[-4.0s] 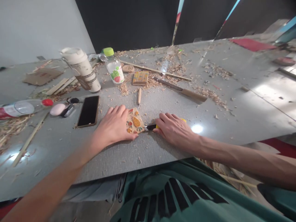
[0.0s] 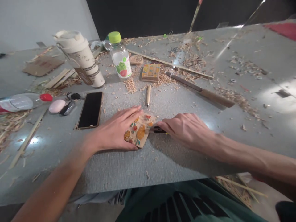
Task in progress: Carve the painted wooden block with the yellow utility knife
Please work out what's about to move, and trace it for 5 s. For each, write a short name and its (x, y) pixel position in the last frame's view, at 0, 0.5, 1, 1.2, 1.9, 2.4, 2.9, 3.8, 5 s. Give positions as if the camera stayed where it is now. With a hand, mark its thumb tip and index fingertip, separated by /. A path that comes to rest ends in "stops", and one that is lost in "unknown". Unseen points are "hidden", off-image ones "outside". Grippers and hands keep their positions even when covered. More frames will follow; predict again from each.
painted wooden block with corn and fruit motifs: (139, 130) (140, 130) (139, 131) (140, 132) (139, 130) (141, 129) (141, 129) (135, 122) (142, 130)
left hand: (139, 151)/(144, 111) (139, 151)/(143, 111) (139, 152)/(144, 113) (140, 153)/(144, 114) (140, 153)/(144, 113) (143, 151)/(144, 112) (143, 151)/(144, 112) (139, 142)/(135, 107) (145, 151)/(144, 114)
right hand: (158, 122)/(171, 132) (156, 123)/(167, 131) (154, 121)/(168, 128) (155, 120)/(168, 127) (158, 121)/(166, 128) (158, 120)/(168, 129) (158, 121)/(165, 126) (157, 117)/(169, 126) (154, 123)/(166, 126)

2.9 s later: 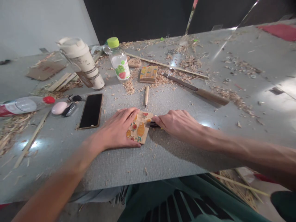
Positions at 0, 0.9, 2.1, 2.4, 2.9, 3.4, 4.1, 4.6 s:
painted wooden block with corn and fruit motifs: (139, 128) (133, 121) (140, 128) (140, 129) (147, 120) (143, 118) (144, 123) (104, 91)
yellow utility knife: (157, 125) (160, 123) (159, 129) (155, 124) (188, 104) (190, 114) (185, 100) (159, 133)
left hand: (142, 148)/(142, 111) (138, 140)/(134, 107) (144, 149)/(142, 113) (144, 148)/(142, 112) (160, 135)/(160, 102) (211, 121)/(194, 86) (142, 139)/(153, 107) (121, 107)/(97, 62)
right hand: (156, 120)/(163, 125) (155, 116)/(167, 124) (152, 122)/(164, 124) (153, 116)/(163, 123) (178, 80)/(187, 97) (185, 76)/(171, 104) (177, 98)/(174, 94) (144, 132)/(151, 132)

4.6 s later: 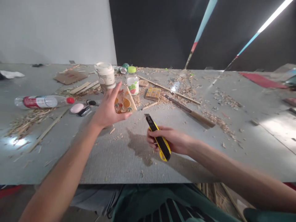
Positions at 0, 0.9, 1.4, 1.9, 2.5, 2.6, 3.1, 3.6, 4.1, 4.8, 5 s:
painted wooden block with corn and fruit motifs: (124, 101) (116, 95) (121, 101) (122, 99) (126, 101) (138, 110) (150, 123) (149, 121) (155, 90) (148, 87) (153, 92)
yellow utility knife: (158, 138) (171, 106) (143, 159) (135, 149) (180, 102) (177, 107) (170, 111) (171, 112) (172, 113) stops
left hand: (132, 114)/(123, 82) (126, 106)/(108, 77) (128, 109)/(115, 81) (128, 110)/(115, 80) (132, 113)/(121, 81) (140, 123)/(136, 91) (147, 140)/(157, 118) (143, 141)/(153, 114) (146, 107)/(166, 87) (145, 101)/(154, 75) (149, 107)/(154, 81)
right hand: (147, 135)/(152, 137) (169, 110)/(164, 110) (152, 157)/(149, 156) (147, 153)/(139, 151) (181, 103)/(178, 101) (179, 108)/(175, 105) (168, 112)/(168, 111) (169, 112)/(169, 111) (172, 113)/(170, 113) (173, 114)/(171, 114) (173, 116)/(171, 114)

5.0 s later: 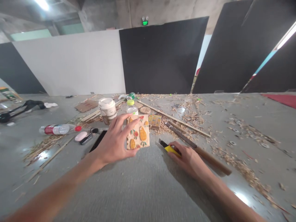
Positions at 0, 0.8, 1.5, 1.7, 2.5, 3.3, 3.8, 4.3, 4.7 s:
painted wooden block with corn and fruit motifs: (138, 132) (135, 146) (137, 148) (137, 147) (138, 150) (139, 155) (140, 155) (140, 154) (139, 152)
yellow utility knife: (171, 149) (171, 151) (172, 151) (172, 152) (177, 150) (179, 151) (179, 150) (178, 151) (177, 153)
left hand: (137, 145)/(140, 120) (135, 161)/(136, 140) (136, 165)/(134, 141) (137, 163)/(134, 142) (136, 165)/(136, 143) (135, 168)/(140, 145) (137, 170)/(141, 145) (141, 170)/(143, 142) (142, 170)/(142, 138)
right hand: (171, 152)/(169, 149) (170, 153)/(169, 148) (170, 154)/(170, 150) (170, 155)/(170, 150) (172, 154)/(179, 158) (172, 155)/(175, 156) (172, 153)/(176, 155) unknown

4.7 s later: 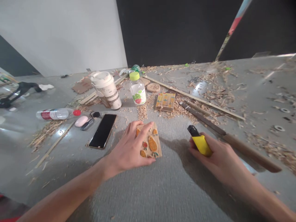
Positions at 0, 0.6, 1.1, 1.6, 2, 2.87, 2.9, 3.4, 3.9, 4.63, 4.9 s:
painted wooden block with corn and fruit motifs: (148, 141) (138, 138) (145, 138) (146, 136) stops
yellow utility knife: (200, 142) (202, 140) (177, 137) (177, 145) (174, 144) (172, 141) (172, 141) (169, 140) stops
left hand: (152, 160)/(153, 124) (144, 140)/(132, 129) (147, 136)/(140, 129) (146, 139)/(142, 138) (144, 137)/(146, 133) (163, 149)/(143, 139) (163, 148)/(143, 139) (160, 144)/(144, 139) stops
right hand: (190, 146)/(195, 149) (190, 145)/(193, 144) (177, 144)/(173, 139) (178, 142)/(186, 152) (176, 139)/(184, 151) (175, 134)/(182, 144) (175, 134)/(182, 144) (171, 132)/(181, 143) (170, 133)/(180, 143) (170, 133)/(178, 143) (169, 133)/(177, 143)

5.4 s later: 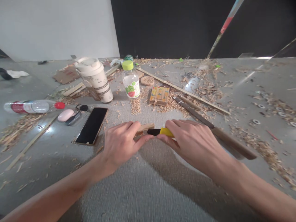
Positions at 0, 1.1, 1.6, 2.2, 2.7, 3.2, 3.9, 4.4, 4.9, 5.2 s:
painted wooden block with corn and fruit motifs: (142, 130) (141, 130) (141, 130) (141, 130) (141, 129) (141, 129) (141, 131) (143, 132) (134, 122) (133, 123)
yellow utility knife: (165, 132) (168, 133) (168, 132) (167, 133) (166, 135) (165, 136) (174, 125) (172, 124) (182, 123) (182, 122)
left hand: (155, 136)/(137, 135) (156, 139)/(135, 135) (155, 137)/(135, 135) (155, 138)/(136, 135) (154, 136)/(136, 135) (153, 135)/(135, 134) (153, 134)/(135, 135) (138, 131)/(137, 135) (124, 116)/(127, 120) (126, 119)/(128, 120)
right hand: (159, 134)/(172, 137) (165, 135)/(176, 138) (164, 134)/(175, 137) (163, 135)/(174, 139) (163, 137)/(173, 141) (164, 138)/(172, 144) (169, 127)/(176, 133) (168, 125)/(174, 130) (172, 123)/(179, 126) (175, 122)/(179, 121)

